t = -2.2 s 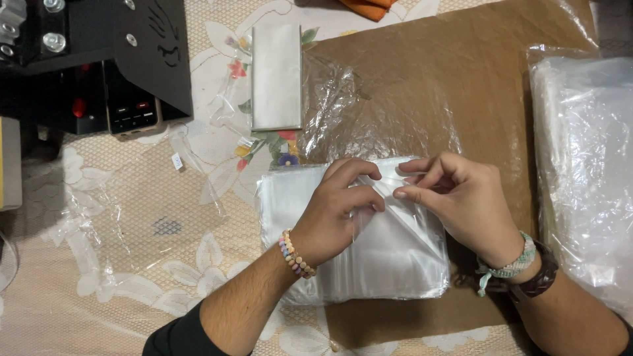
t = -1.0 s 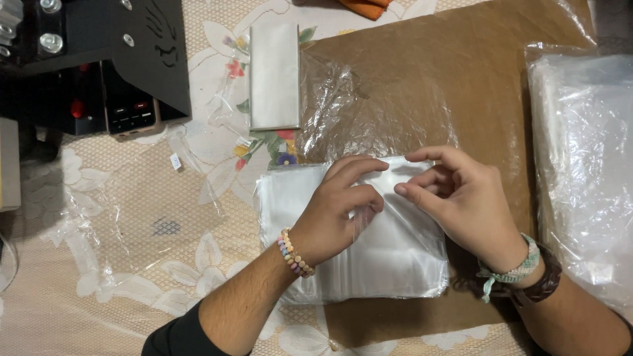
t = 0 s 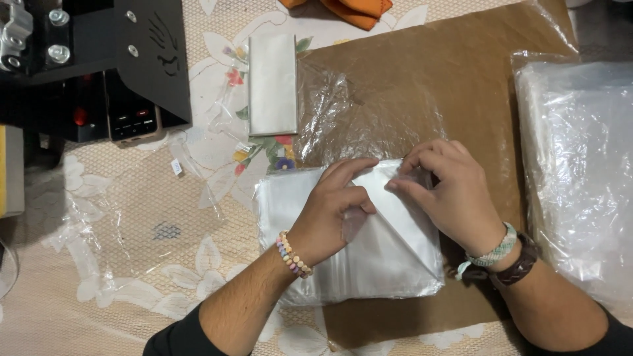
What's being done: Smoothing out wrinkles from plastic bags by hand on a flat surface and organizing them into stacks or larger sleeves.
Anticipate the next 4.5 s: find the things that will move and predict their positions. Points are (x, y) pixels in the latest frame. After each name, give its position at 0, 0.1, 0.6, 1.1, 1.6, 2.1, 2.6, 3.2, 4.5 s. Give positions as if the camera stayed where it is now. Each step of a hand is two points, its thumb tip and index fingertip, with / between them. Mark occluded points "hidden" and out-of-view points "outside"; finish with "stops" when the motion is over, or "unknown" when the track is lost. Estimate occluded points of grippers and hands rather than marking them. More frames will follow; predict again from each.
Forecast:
small packet of narrow white bags: (272, 85) (272, 85) (272, 85) (272, 85) (272, 85) (272, 85) (272, 85) (272, 85) (257, 31)
stack of silvery plastic bags: (350, 235) (351, 235) (351, 231) (351, 231) (350, 232) (350, 233) (350, 234) (332, 250) (332, 252)
left hand: (369, 203)/(370, 213) (368, 202)/(369, 213) (367, 206)/(370, 210) (352, 211)/(372, 173) (362, 205)/(378, 199) (367, 203)/(378, 199) (361, 207)/(372, 176) (363, 206)/(387, 195) (368, 210)/(378, 202)
right hand: (389, 185)/(405, 175) (392, 177)/(402, 174) (393, 181)/(404, 182) (403, 174)/(401, 157) (393, 185)/(406, 182) (388, 192)/(406, 188) (410, 175)/(396, 186) (328, 158)/(309, 112) (266, 80)/(239, 59)

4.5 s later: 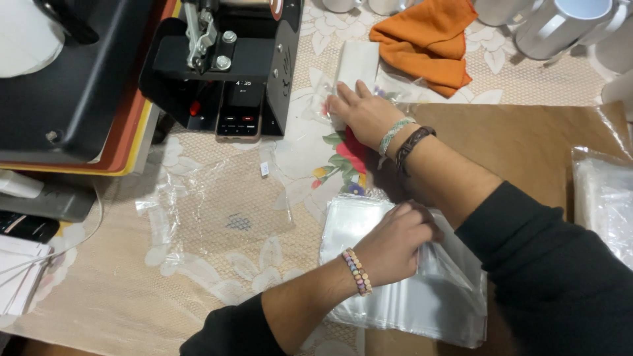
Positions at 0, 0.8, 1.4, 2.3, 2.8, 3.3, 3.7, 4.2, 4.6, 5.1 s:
small packet of narrow white bags: (356, 79) (355, 86) (355, 86) (355, 86) (355, 86) (355, 86) (336, 67) (339, 73) stops
stack of silvery plastic bags: (405, 272) (430, 303) stops
single clear plastic bag: hidden hidden hidden (396, 284) (401, 284) (435, 180) (423, 154) (433, 157) stops
single clear plastic bag: hidden hidden hidden hidden hidden hidden hidden (405, 295) (401, 288) (412, 306)
left hand: (419, 248)/(431, 243) (413, 241)/(397, 207) (409, 244)/(392, 212) (400, 243)/(395, 231) (388, 221)/(392, 210) (397, 136)/(400, 128) (343, 107)/(360, 97) outside/(405, 313) (370, 343)/(386, 321) (403, 329)/(405, 326)
right hand: (349, 118)/(332, 96) (566, 342)/(548, 293) (414, 341)/(419, 286) (438, 321)/(442, 265) (482, 235)/(492, 205) (488, 158)/(494, 143) (473, 141)/(481, 126) (440, 347)/(431, 298) outside/(430, 345) (475, 355)/(458, 324)

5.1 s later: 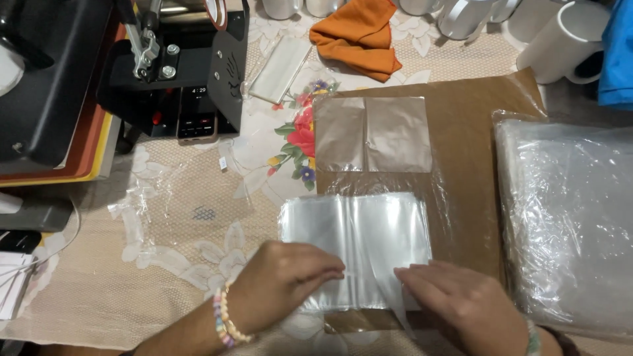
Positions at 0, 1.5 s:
single clear plastic bag: (352, 259) (366, 135)
left hand: (339, 276)/(342, 274) (348, 172)/(344, 165)
right hand: (416, 298)/(398, 273) (414, 210)/(411, 171)

